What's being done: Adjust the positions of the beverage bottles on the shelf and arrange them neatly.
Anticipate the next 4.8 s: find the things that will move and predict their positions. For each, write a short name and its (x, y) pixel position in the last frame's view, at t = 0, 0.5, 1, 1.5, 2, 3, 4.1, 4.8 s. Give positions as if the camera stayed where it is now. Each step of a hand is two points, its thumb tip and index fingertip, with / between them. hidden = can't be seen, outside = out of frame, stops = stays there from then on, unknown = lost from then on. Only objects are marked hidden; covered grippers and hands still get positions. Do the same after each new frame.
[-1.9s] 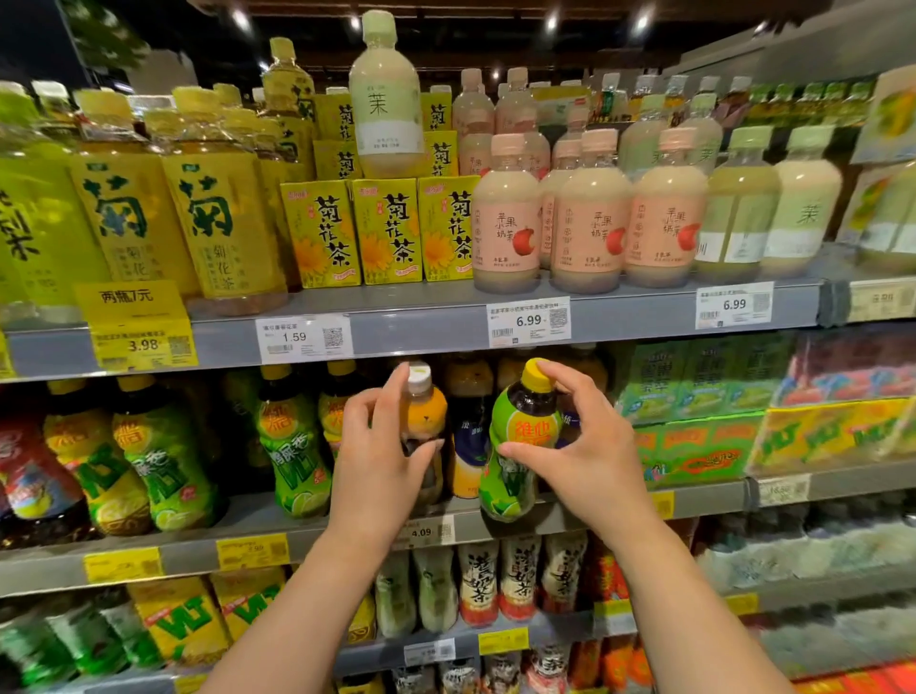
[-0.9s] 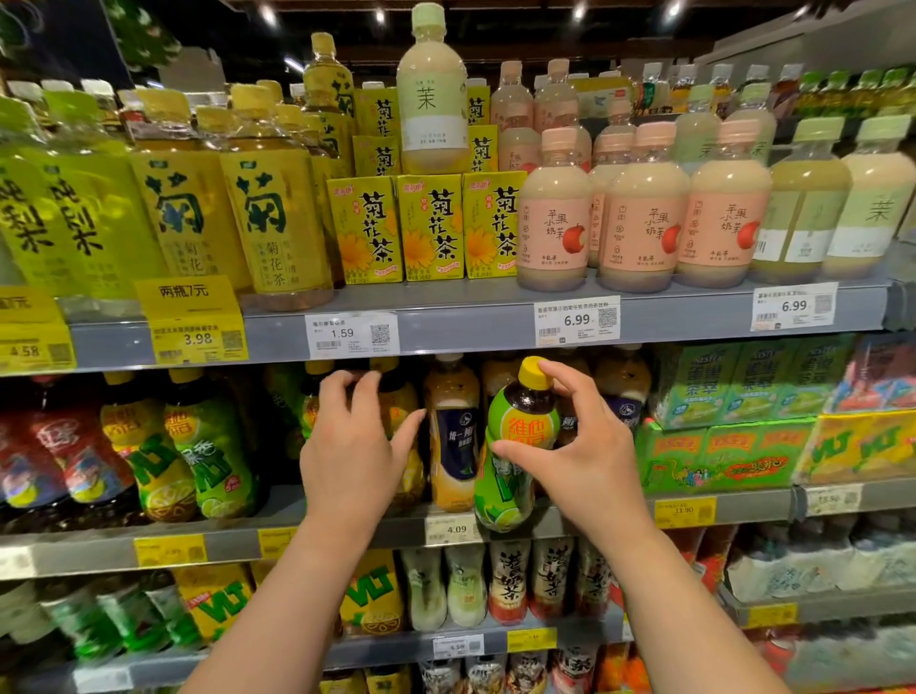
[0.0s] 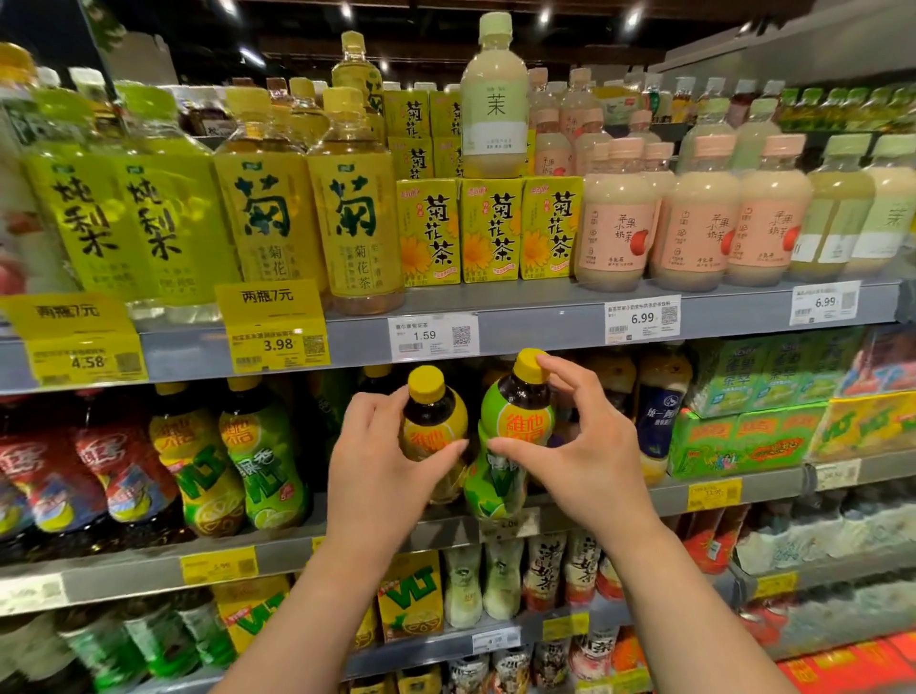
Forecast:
green lime tea bottle with yellow cap: (508, 436) (451, 435) (442, 436) (450, 430) stops
yellow lemon tea bottle with yellow cap: (432, 434) (283, 462) (184, 483) (90, 509) (43, 521) (249, 443) (262, 453) (263, 448)
green lime tea bottle with yellow cap: (263, 455) (263, 455) (263, 455) (263, 455) (262, 456) (323, 450) (321, 450) (329, 440)
left hand: (462, 446)/(409, 386) (341, 454)/(283, 388) (263, 465)/(209, 397) (174, 490)/(127, 418) (125, 506)/(84, 428) (274, 440)/(226, 402) (278, 431)/(221, 424) (356, 483)/(334, 432)
right hand: (493, 450)/(535, 363) (429, 448)/(471, 373) (413, 412)/(460, 389) (267, 436)/(300, 388) (209, 453)/(259, 385) (286, 451)/(327, 405) (296, 427)/(328, 387) (370, 496)/(383, 440)

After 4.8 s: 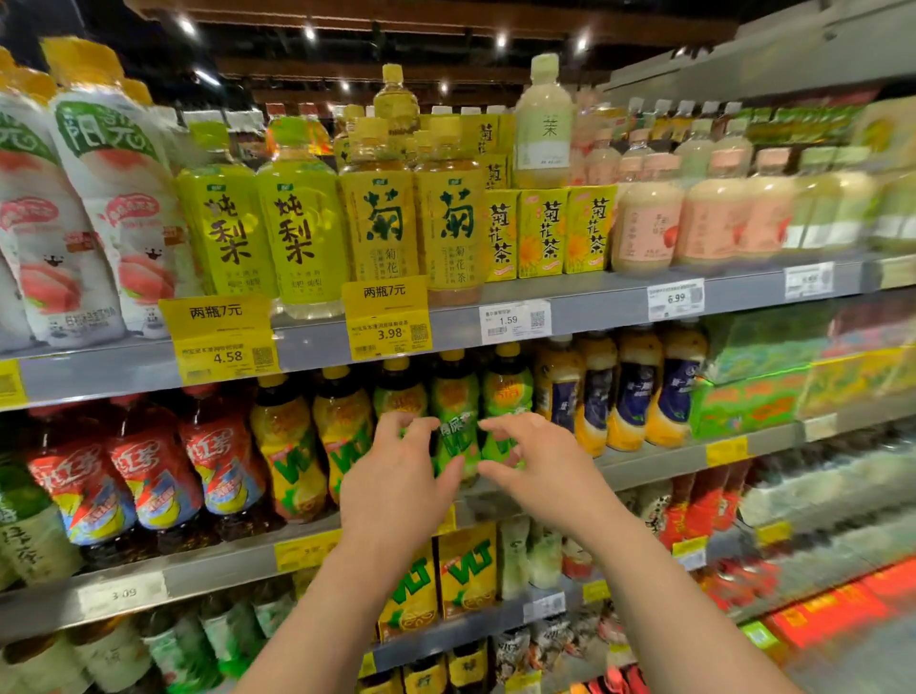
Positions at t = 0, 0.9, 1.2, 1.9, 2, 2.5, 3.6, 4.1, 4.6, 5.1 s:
cream jasmine milk tea bottle with pale green cap: (544, 126) (544, 126) (544, 126) (545, 128) (528, 131) (586, 81) outside (881, 176) (857, 216) (866, 213)
olive green matcha drink bottle: (809, 205) (809, 205) (809, 205) (809, 205) (809, 205) (809, 205) (809, 205) (809, 205) (819, 212) (828, 219)
left hand: (463, 447)/(430, 410) (873, 396)/(817, 360) (846, 286)/(801, 265) (601, 109)/(533, 84) (583, 126)/(513, 110) (658, 89)/(604, 76) outside (909, 185)/(878, 141) (879, 174)/(874, 140) (833, 156)/(816, 167)
right hand: (475, 458)/(475, 412) (888, 459)/(862, 417) (871, 375)/(856, 343) (729, 117)/(715, 90) (713, 120)/(699, 94) (757, 121)/(748, 90) outside outside/(912, 104) (907, 197)/(868, 143) (914, 191)/(890, 135)

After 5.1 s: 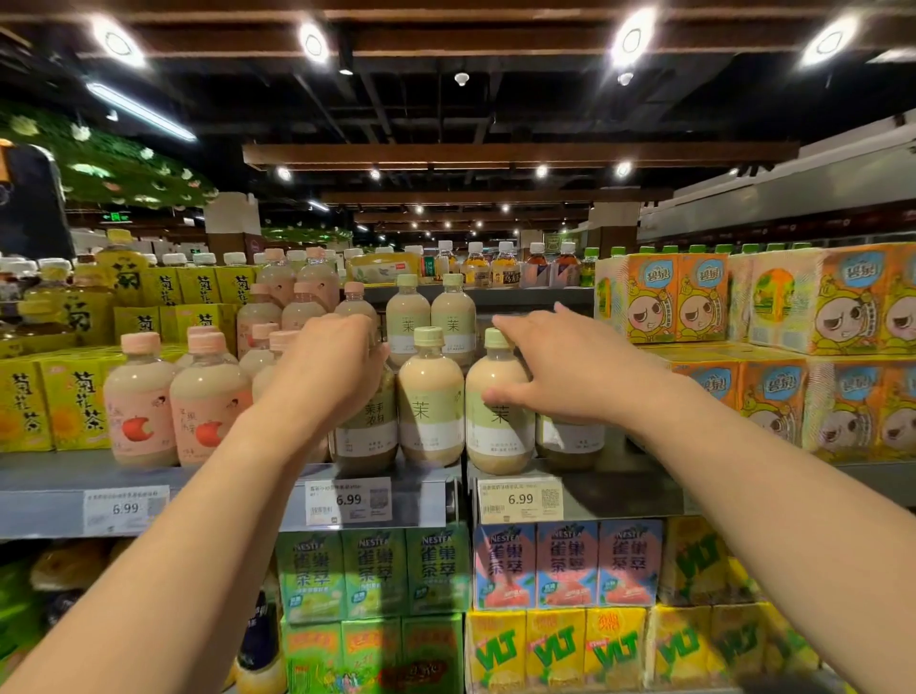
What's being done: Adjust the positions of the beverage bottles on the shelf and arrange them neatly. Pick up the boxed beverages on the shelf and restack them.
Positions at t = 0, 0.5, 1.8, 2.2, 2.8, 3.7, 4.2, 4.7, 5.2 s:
cream jasmine milk tea bottle with pale green cap: (499, 405) (496, 405) (545, 375) (353, 307) (354, 393) (361, 401) stops
olive green matcha drink bottle: (365, 418) (363, 385) (503, 400) stops
left hand: (386, 337)/(372, 349) (369, 312)/(345, 291) (469, 283)/(445, 297) (291, 328)/(291, 310) (287, 352)/(293, 333) (296, 381)/(296, 336) (537, 394)/(530, 360) (799, 506)/(768, 486) (642, 562)/(620, 540)
right hand: (476, 392)/(488, 310) (471, 421)/(487, 328) (517, 377)/(544, 261) (320, 329)/(355, 226) (309, 402)/(340, 311) (338, 394)/(354, 360) (567, 390)/(572, 348) (829, 516)/(815, 479) (663, 577)/(651, 546)

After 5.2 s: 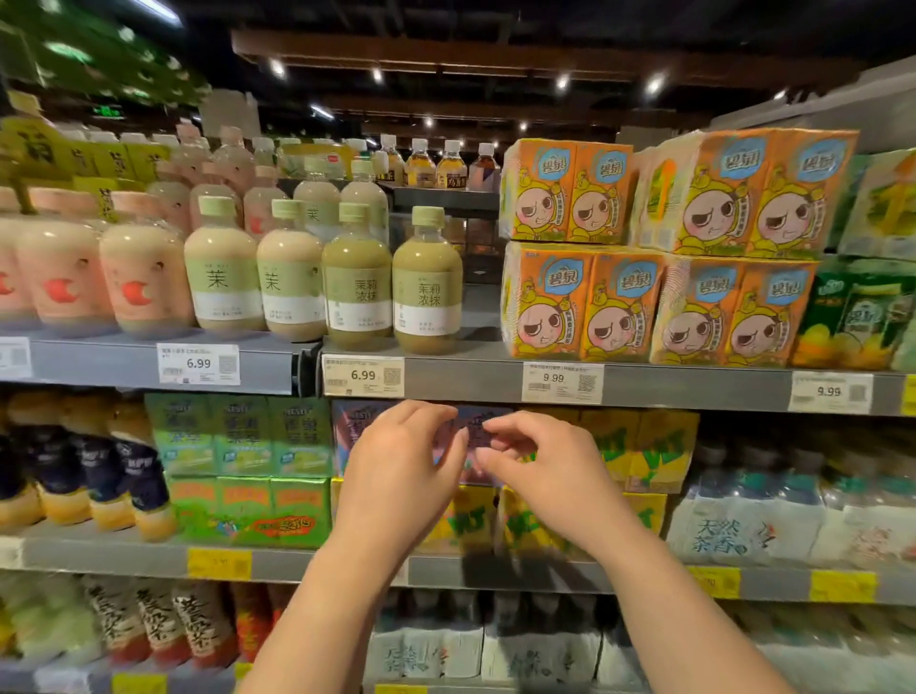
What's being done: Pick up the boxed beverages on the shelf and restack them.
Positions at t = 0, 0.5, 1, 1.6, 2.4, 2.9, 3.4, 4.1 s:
pink Nestea peach tea carton pack: (429, 436) (422, 440) (418, 444) (416, 453) (432, 472) (639, 549) outside outside
left hand: (461, 436)/(451, 418) (380, 445)/(341, 419) (378, 435)/(349, 428) (367, 449)/(330, 417) (379, 503)/(343, 444) (585, 592)/(523, 512) outside outside
right hand: (479, 451)/(481, 426) (471, 443)/(516, 414) (431, 450)/(495, 431) (427, 458)/(484, 440) (456, 510)/(519, 472) (696, 608)/(799, 566) unknown

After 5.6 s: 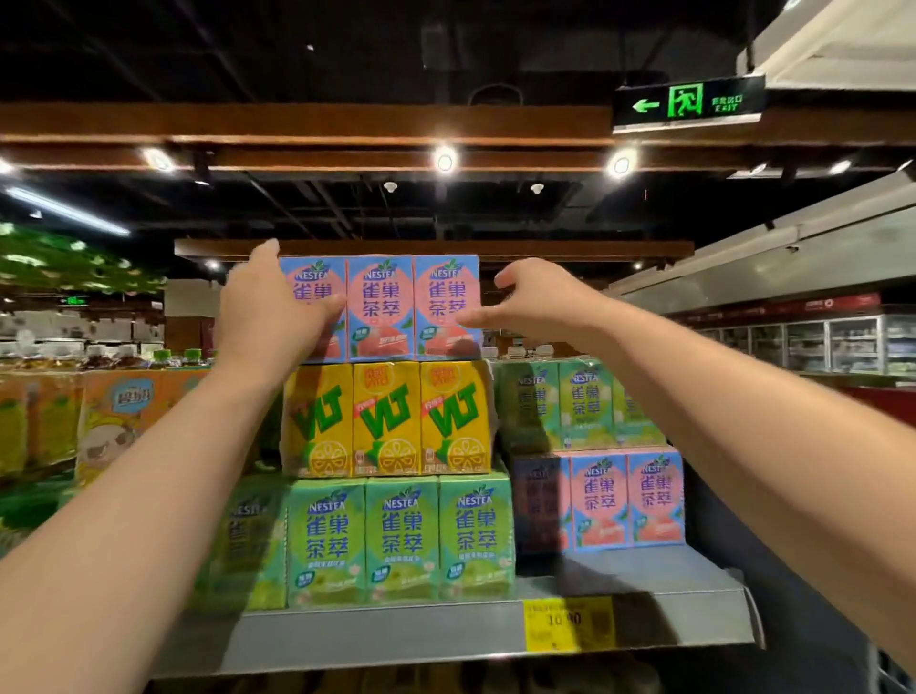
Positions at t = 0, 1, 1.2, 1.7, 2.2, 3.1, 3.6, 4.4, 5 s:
pink Nestea peach tea carton pack: (379, 308) (304, 312) (304, 312) (304, 312) (304, 312) (304, 312) (304, 312) (304, 312) (370, 304)
green Nestea tea carton pack: (580, 405) (584, 404) (585, 406) (615, 357) (552, 244) (147, 241) (235, 318) (229, 308) (229, 308)
left hand: (342, 296)/(283, 249) (561, 435)/(534, 380) (548, 412)/(534, 362) (558, 390)/(559, 322) (474, 282)/(470, 169) (0, 261)/outside (106, 326)/(102, 261) (175, 314)/(189, 262) (344, 309)/(290, 304)
right hand: (462, 318)/(496, 292) (632, 410)/(607, 361) (632, 409)/(613, 358) (687, 384)/(660, 302) (642, 272)/(643, 158) (119, 246)/(141, 165) (190, 306)/(215, 285) (272, 236)/(264, 200) (412, 309)/(446, 252)

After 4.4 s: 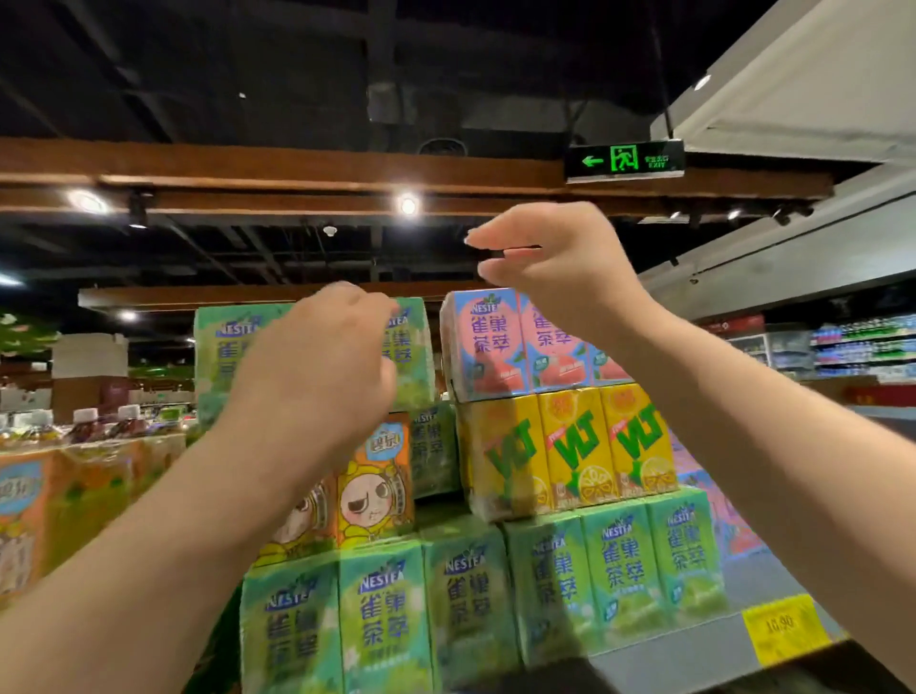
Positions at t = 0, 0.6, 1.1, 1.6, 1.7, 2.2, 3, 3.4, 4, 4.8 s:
pink Nestea peach tea carton pack: (537, 343) (564, 334) (779, 308) (738, 418) (729, 418) (731, 417) (736, 413) (736, 413) (736, 413) hidden
yellow VLT lemon tea carton pack: (572, 448) (572, 448) (572, 448) (572, 448) (572, 448) (572, 448) (579, 447) (576, 472) (268, 598) hidden
left hand: (396, 352)/(395, 298) (528, 340)/(466, 339) (703, 322)/(664, 255) (697, 411)/(662, 381) (682, 406)/(660, 389) (693, 405)/(677, 391) (555, 437)/(479, 421) (490, 507)/(413, 470) outside unknown
right hand: (498, 269)/(486, 235) (592, 336)/(608, 283) (807, 317)/(836, 263) (758, 407)/(767, 370) (748, 404)/(753, 369) (736, 411)/(748, 361) (603, 451)/(632, 436) (592, 519)/(637, 454) (316, 685)/(424, 561) unknown

